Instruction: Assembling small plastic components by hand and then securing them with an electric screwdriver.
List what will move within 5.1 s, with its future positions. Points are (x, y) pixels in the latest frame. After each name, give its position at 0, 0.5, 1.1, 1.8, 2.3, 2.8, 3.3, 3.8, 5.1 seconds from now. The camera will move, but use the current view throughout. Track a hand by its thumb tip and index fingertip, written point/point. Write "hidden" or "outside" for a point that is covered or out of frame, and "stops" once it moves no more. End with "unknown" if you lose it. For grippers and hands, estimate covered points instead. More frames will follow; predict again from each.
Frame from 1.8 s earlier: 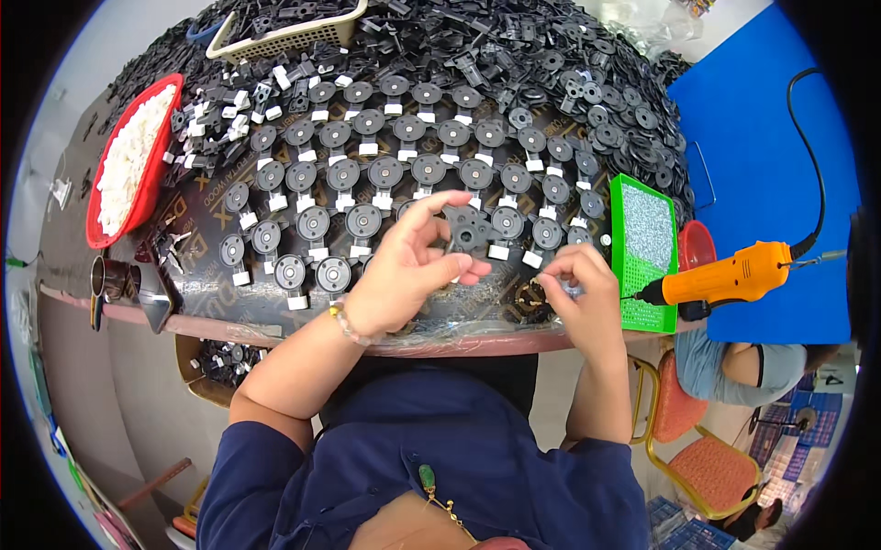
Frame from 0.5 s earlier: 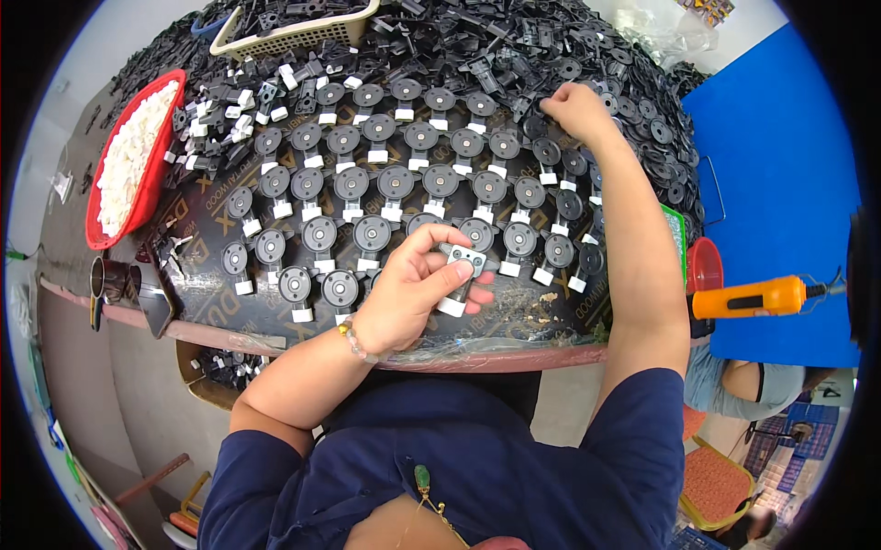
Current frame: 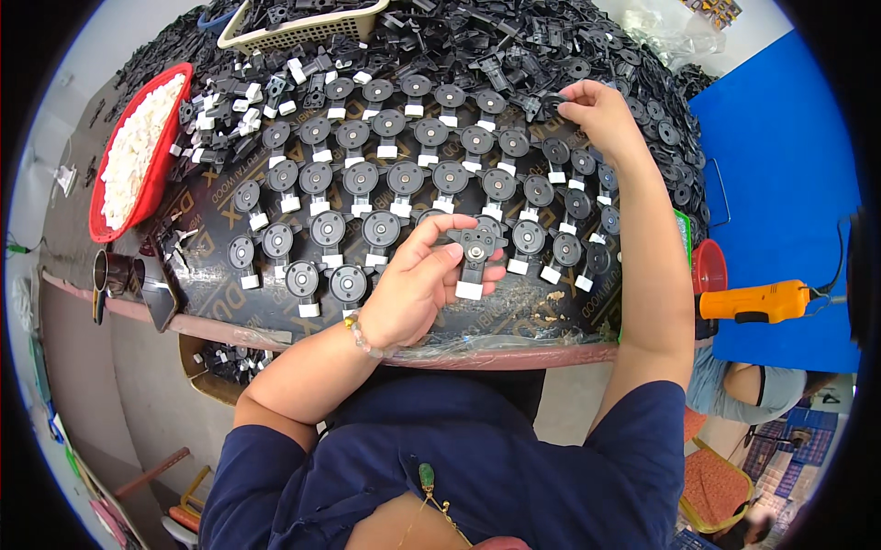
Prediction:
black plastic bracket with white tip: (474, 257) (478, 271) (483, 293) (494, 292) (444, 306) stops
black plastic bracket with white tip: hidden hidden hidden hidden hidden (194, 148) (227, 237) (449, 327) (483, 325)
round black plastic disc: (553, 103) (501, 252) (496, 272) (505, 271) (449, 287) stops
left hand: (457, 245)/(477, 223) (462, 248)/(481, 230) (476, 264)/(495, 246) (440, 289)/(443, 212) (272, 251)/(272, 213) (199, 171)/(196, 141) (215, 251)/(211, 201) (440, 336)/(449, 260) (477, 318)/(494, 291)
right hand: (560, 114)/(560, 104) (513, 281)/(520, 259) (501, 305)/(513, 278) (510, 296)/(505, 259) (464, 307)/(448, 275) (530, 280)/(531, 250) (633, 280)/(633, 256) (721, 278)/(725, 265) (566, 316)/(566, 307)

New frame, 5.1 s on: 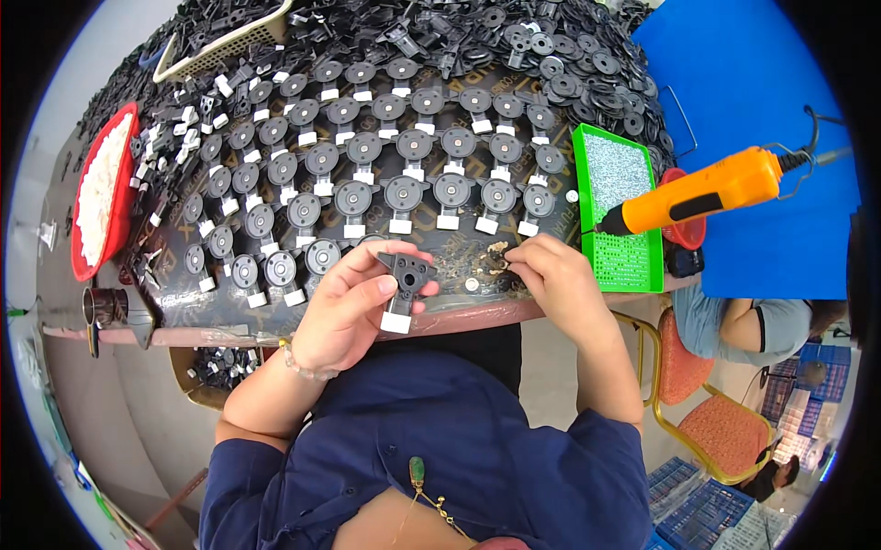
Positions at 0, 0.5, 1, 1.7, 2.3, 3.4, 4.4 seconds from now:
black plastic bracket with white tip: (405, 285) (409, 278) (425, 274) (444, 267) (350, 178) (370, 190) (439, 270)
round black plastic disc: hidden hidden hidden hidden (560, 80) (357, 160) (426, 243)
small metal bushing: hidden hidden (501, 267) (448, 257) hidden hidden hidden
left hand: (395, 278)/(413, 249) (398, 274)/(414, 243) (416, 273)/(432, 240) (437, 259)/(455, 230) (341, 166)/(359, 142) (352, 172)/(372, 146) (320, 170)/(322, 123)
right hand: (516, 268)/(514, 258) (507, 267)/(509, 259) (513, 269)/(514, 260) (554, 181)/(550, 171) (567, 91)/(566, 70) (398, 183)/(372, 146) (444, 272)/(441, 219)

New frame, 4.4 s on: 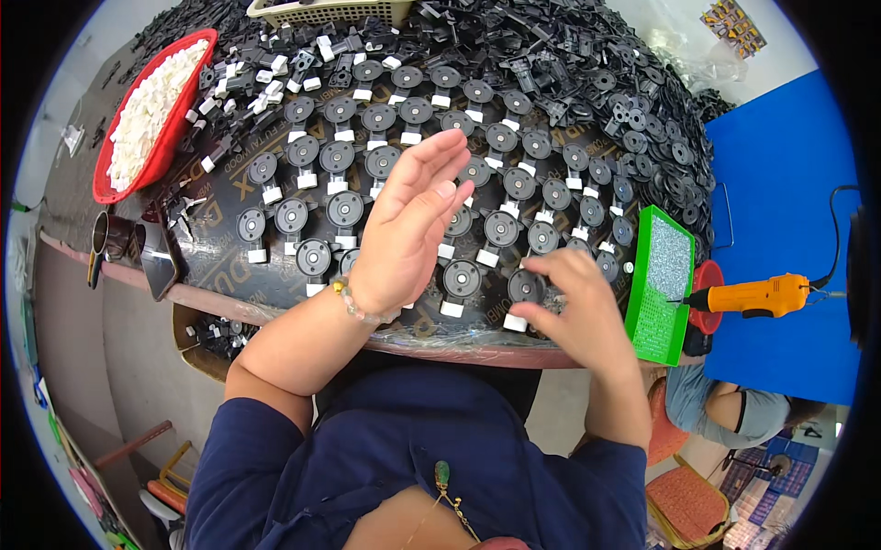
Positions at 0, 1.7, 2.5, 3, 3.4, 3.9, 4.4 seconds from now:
black plastic bracket with white tip: hidden (527, 234) (531, 273) (518, 266) (520, 261) (530, 255) (530, 258)
round black plastic disc: hidden hidden hidden hidden (693, 212) (668, 230) (594, 278)
small metal bushing: hidden (562, 321) (534, 261) (532, 256) stops
left hand: (453, 188)/(457, 138) (513, 234)/(534, 198) (521, 280)/(538, 238) (518, 255)/(529, 234) (517, 250)/(528, 228) (518, 249)/(530, 217) (519, 263)/(531, 224)
right hand: (519, 312)/(531, 264) (569, 324)/(573, 320) (550, 261)/(548, 252) (759, 348)/(767, 337) (688, 214)/(704, 203) (759, 252)/(773, 248) (548, 304)/(611, 242)

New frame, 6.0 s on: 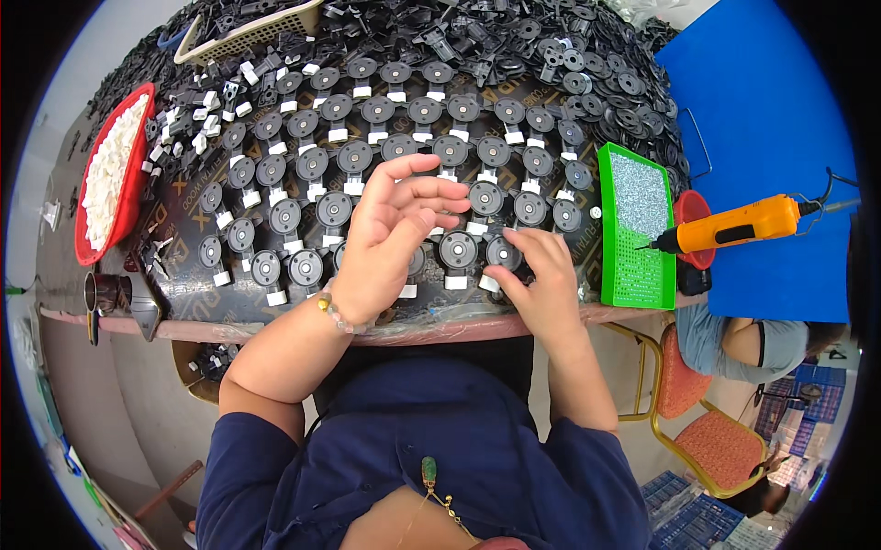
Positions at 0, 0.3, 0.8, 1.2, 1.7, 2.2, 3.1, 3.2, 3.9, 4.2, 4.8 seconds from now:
black plastic bracket with white tip: hidden hidden hidden (191, 152) (198, 157) (490, 231) (472, 247) (468, 248) (432, 270) (419, 270) (455, 264)
round black plastic disc: hidden hidden hidden hidden hidden hidden hidden hidden (651, 120) (657, 123) (629, 269)
small metal bushing: hidden hidden hidden (548, 265) (541, 244) (524, 251) (479, 244) hidden hidden hidden (455, 256)
left hand: (432, 210)/(435, 161) (430, 208)/(435, 163) (443, 266)/(461, 205) (201, 162)/(193, 142) (217, 165)/(228, 141) (477, 226)/(476, 220) (472, 243)/(476, 210) (470, 240)/(473, 212) (441, 261)/(440, 233) (417, 257)/(428, 226) (434, 251)/(450, 223)
right hand: (494, 274)/(511, 234) (494, 263)/(512, 225) (512, 299)/(513, 291) (557, 278)/(560, 273) (547, 251)/(549, 251) (529, 256)/(531, 251) (693, 279)/(701, 262) (742, 274)/(749, 258) (656, 129)/(664, 121) (665, 124)/(669, 123) (611, 295)/(629, 263)

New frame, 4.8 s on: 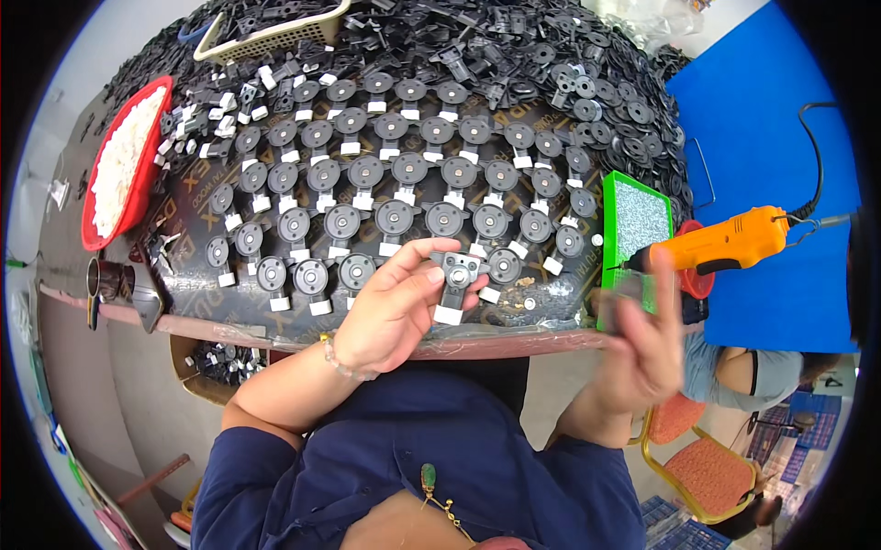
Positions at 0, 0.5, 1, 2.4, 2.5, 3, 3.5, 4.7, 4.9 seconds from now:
black plastic bracket with white tip: (457, 283) (447, 293) (456, 311) (585, 287) stops
black plastic bracket with white tip: hidden hidden hidden hidden hidden (211, 130) (447, 289) (416, 314) (422, 315)
round black plastic disc: (626, 298) (460, 273) (466, 289) (593, 268) stops
small metal bushing: (529, 302) hidden hidden hidden hidden (571, 262) (455, 300) (435, 309) (432, 310)
left hand: (438, 270)/(456, 243) (427, 270)/(445, 242) (442, 286)/(459, 252) (382, 238)/(396, 208) (309, 167)/(312, 140) (214, 159)/(215, 128) (443, 321)/(446, 259) (419, 306)/(429, 279) (425, 309)/(436, 280)
right hand: (607, 323)/(626, 294) (441, 303)/(458, 242) (461, 324)/(464, 259) (553, 297)/(556, 295) (567, 290)/(570, 288) (579, 267)/(582, 264) (472, 300)/(472, 294) (690, 194)/(699, 181) (670, 176)/(678, 164)

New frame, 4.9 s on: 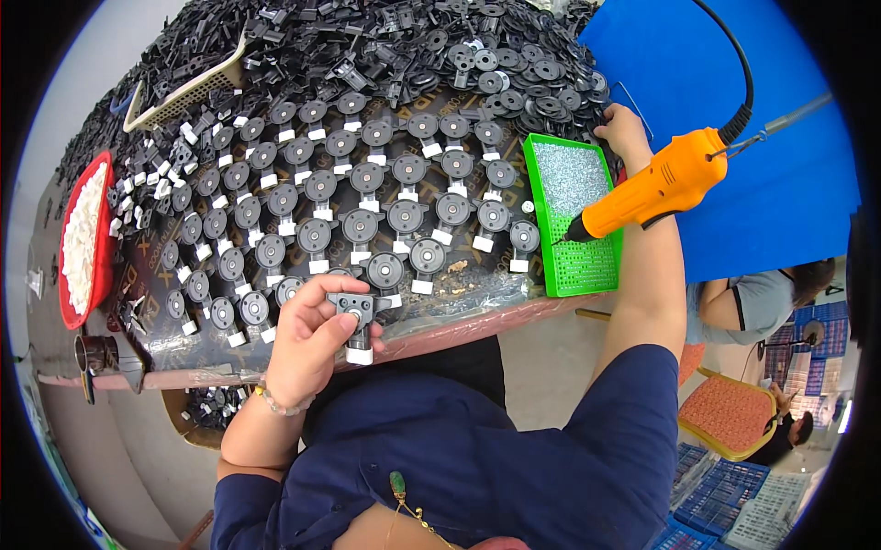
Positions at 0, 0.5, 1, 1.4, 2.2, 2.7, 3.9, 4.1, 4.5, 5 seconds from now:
black plastic bracket with white tip: (357, 322) (362, 311) (353, 300) (377, 295) (413, 310) (470, 291) stops
round black plastic disc: (602, 126) (612, 135) (547, 181) (398, 291) (421, 282) (475, 268) stops
small metal bushing: (355, 315) (354, 304) (352, 293) (381, 290) hidden hidden hidden hidden hidden hidden
left hand: (350, 315)/(358, 285) (357, 302)/(366, 276) (346, 297)/(358, 266) (362, 295)/(373, 258) (345, 318)/(348, 266) (364, 358)/(372, 336) (379, 362)/(387, 350) (380, 360)/(393, 347) (413, 316)/(420, 287) (472, 293)/(469, 244)
right hand: (600, 125)/(606, 111) (623, 134)/(622, 128) (709, 146)/(704, 130) (401, 328)/(404, 271) (426, 318)/(427, 257) (477, 285)/(482, 243) outside (523, 439)/(481, 423) (499, 336)/(483, 345) (618, 288)/(609, 280)

